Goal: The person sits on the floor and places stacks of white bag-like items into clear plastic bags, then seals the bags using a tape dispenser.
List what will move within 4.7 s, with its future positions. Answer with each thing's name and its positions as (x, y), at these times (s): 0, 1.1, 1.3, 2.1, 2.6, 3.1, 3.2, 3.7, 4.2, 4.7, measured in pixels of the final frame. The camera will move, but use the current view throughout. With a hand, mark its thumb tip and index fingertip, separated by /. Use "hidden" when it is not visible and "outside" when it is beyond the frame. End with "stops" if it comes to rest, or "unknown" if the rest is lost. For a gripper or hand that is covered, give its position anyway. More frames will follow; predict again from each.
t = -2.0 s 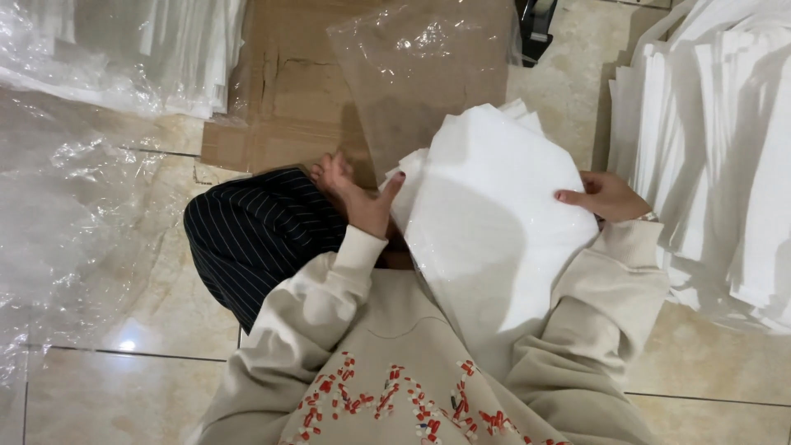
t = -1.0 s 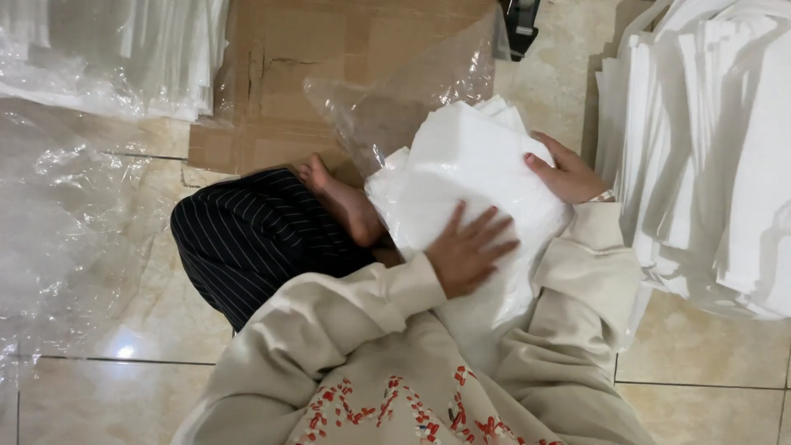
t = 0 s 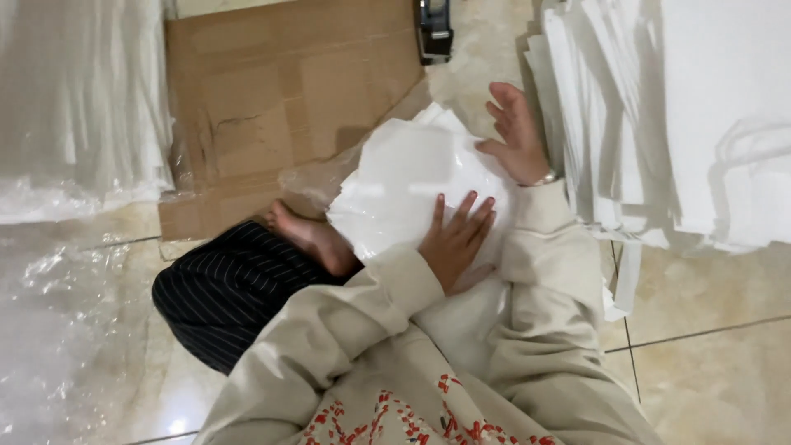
stack of white bags in clear plastic bag: (433, 222) (410, 172) (367, 105) (314, 73) (306, 75) (307, 71) (308, 81) (316, 76) (313, 64) (313, 74)
left hand: (493, 263)/(493, 211) (399, 210)/(387, 204) (329, 128)/(318, 129) (273, 114)/(235, 115) (294, 172)/(254, 135) (266, 189)/(246, 164) (270, 189)/(257, 178) (346, 209)/(341, 188) (349, 220)/(343, 187) (345, 196)/(336, 176)
right hand: (471, 146)/(496, 85) (450, 117)/(467, 96) (407, 45)/(430, 25) (378, 86)/(401, 63) (382, 150)/(372, 91) (418, 132)/(419, 113) (415, 147)/(419, 123) (345, 180)/(338, 163) (343, 159)/(346, 148) (358, 177)/(346, 151)

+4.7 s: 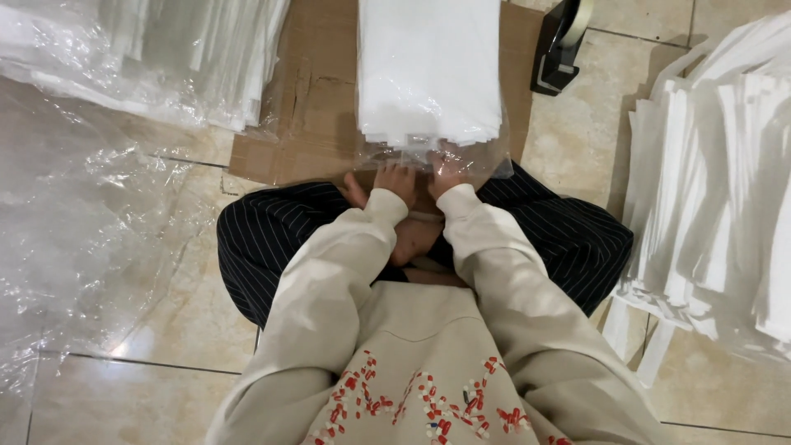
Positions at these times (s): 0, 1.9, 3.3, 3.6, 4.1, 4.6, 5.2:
left hand: (415, 189)/(412, 168) (401, 190)/(393, 182) (449, 191)/(438, 179) (449, 195)/(446, 176) (454, 182)/(455, 166) (445, 185)/(441, 173) (422, 170)/(414, 172)
right hand: (430, 175)/(429, 146) (409, 146)/(417, 147) (460, 175)/(469, 165) (477, 157)/(480, 167) (487, 170)/(488, 167) (450, 182)/(451, 166) (439, 168)/(446, 170)

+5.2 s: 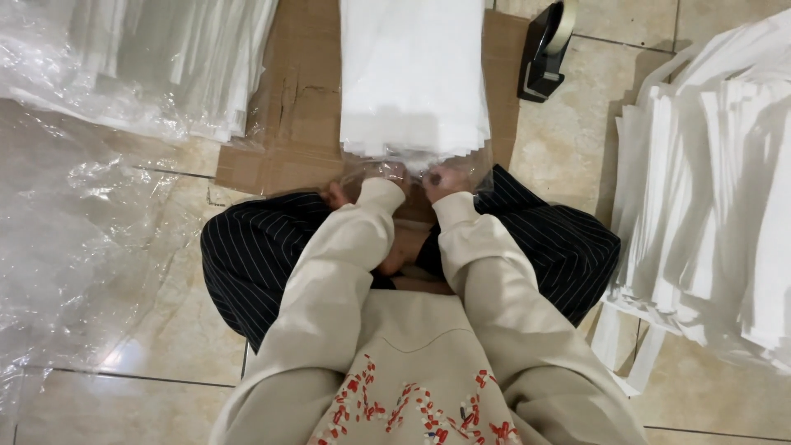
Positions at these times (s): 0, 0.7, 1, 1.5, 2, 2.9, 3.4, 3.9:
stack of white bags in clear plastic bag: (413, 72) (417, 77) (414, 76) (418, 61) (413, 68) (417, 55) (416, 66) (413, 69)
left hand: (408, 176)/(400, 178) (413, 177)/(403, 177) (400, 170)/(400, 173) (412, 195)/(408, 187) (443, 194)/(446, 181) (434, 172)/(442, 166) (430, 177)/(441, 165) (418, 191)/(441, 167)
right hand: (425, 175)/(431, 177) (425, 177)/(439, 182) (432, 194)/(434, 179) (416, 158)/(438, 159) (431, 207)/(440, 188) (407, 178)/(413, 162) (424, 202)/(435, 172) (443, 180)/(436, 165)

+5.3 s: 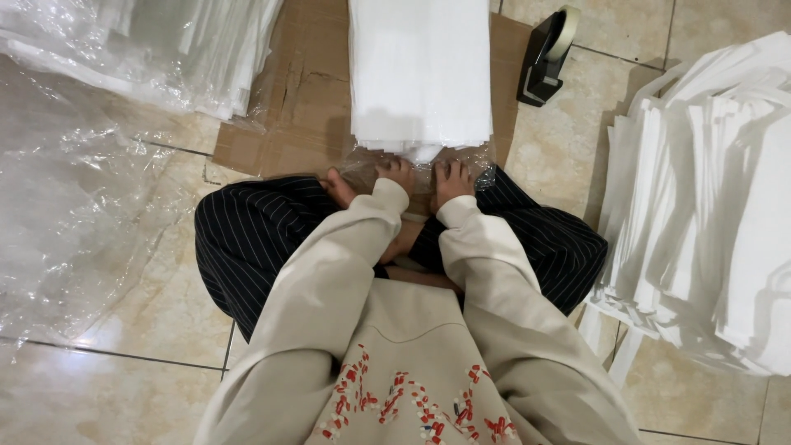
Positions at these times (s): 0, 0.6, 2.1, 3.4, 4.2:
stack of white bags in clear plastic bag: (420, 68) (420, 62) (412, 80) (428, 87) (428, 78)
left hand: (407, 182)/(406, 168) (407, 172)/(405, 170) (385, 175)/(379, 180) (373, 189)/(370, 187) (344, 158)/(358, 159)
right hand: (433, 201)/(439, 165) (441, 182)/(439, 168) (462, 177)/(463, 179) (496, 167)/(499, 170) (516, 170)/(514, 169)

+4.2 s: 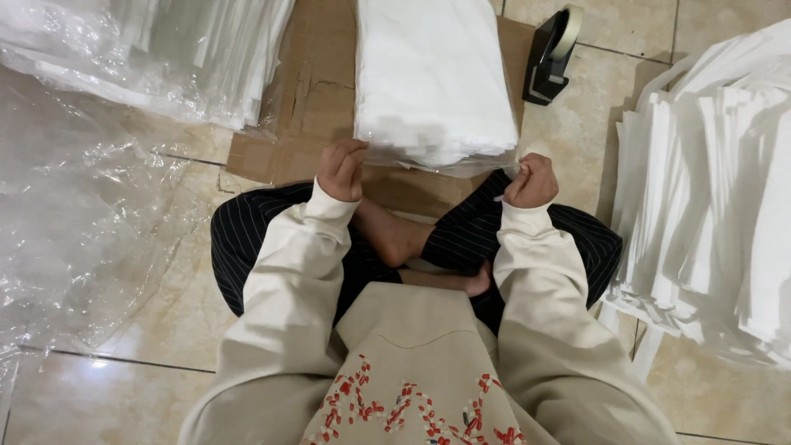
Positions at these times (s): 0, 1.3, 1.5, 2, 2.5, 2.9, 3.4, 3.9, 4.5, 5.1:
stack of white bags in clear plastic bag: (433, 77) (414, 87) (413, 89) (414, 86) (414, 93) (407, 75) (404, 67) stops
piece of clear tape: hidden hidden hidden hidden hidden hidden hidden hidden (557, 79) (529, 112)
left hand: (353, 157)/(366, 159) (342, 148)/(333, 150) (344, 148)/(331, 148) (369, 148)/(366, 148) (378, 146)/(360, 148) (367, 138)/(357, 138) (433, 125)/(435, 115) (535, 106)/(543, 68) (543, 91)/(542, 60) (529, 93)/(548, 55)
right hand: (524, 165)/(522, 164) (474, 156)/(474, 157) (468, 158)/(472, 160) (459, 153)/(461, 151) (453, 163)/(459, 152) (452, 157)/(460, 138) (524, 140)/(535, 127) (554, 85)/(559, 82) (564, 70)/(562, 72) (538, 115)/(535, 114)

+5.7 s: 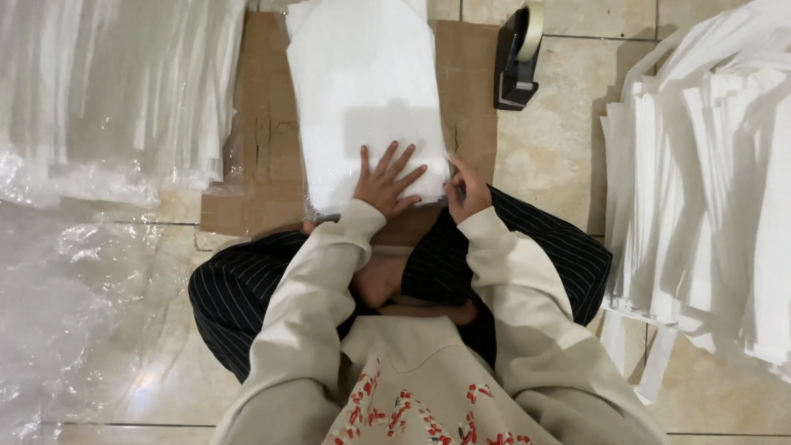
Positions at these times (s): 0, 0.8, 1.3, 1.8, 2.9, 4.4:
piece of clear tape: (450, 161) (454, 158) (464, 151) (458, 164) (451, 166) (530, 111)
left hand: (422, 196)/(426, 165) (412, 185)/(400, 172) (412, 174)/(387, 180) (412, 171)/(387, 176) (410, 171)/(389, 177) (455, 131)/(444, 127)
right hand: (448, 176)/(452, 158) (445, 167)/(463, 151) (449, 151)/(477, 139) (455, 162)/(462, 157) (434, 171)/(461, 154) (534, 122)/(544, 110)

